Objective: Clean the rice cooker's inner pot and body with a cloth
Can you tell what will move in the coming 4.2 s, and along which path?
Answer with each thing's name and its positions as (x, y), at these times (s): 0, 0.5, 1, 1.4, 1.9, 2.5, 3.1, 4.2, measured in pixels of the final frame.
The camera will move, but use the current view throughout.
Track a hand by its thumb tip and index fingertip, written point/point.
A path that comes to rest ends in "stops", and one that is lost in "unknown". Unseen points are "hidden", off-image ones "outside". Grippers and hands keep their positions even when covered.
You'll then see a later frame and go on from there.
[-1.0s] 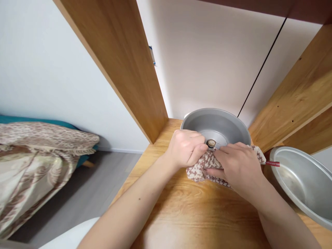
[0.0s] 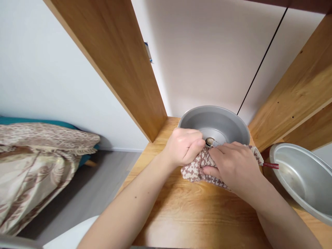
right hand: (196, 168)/(217, 164) (198, 161)/(216, 164) (197, 163)/(216, 164) (198, 164)/(217, 163) (202, 169)/(221, 163) (199, 168)/(218, 163) (200, 167)/(218, 163) (203, 169)/(222, 162)

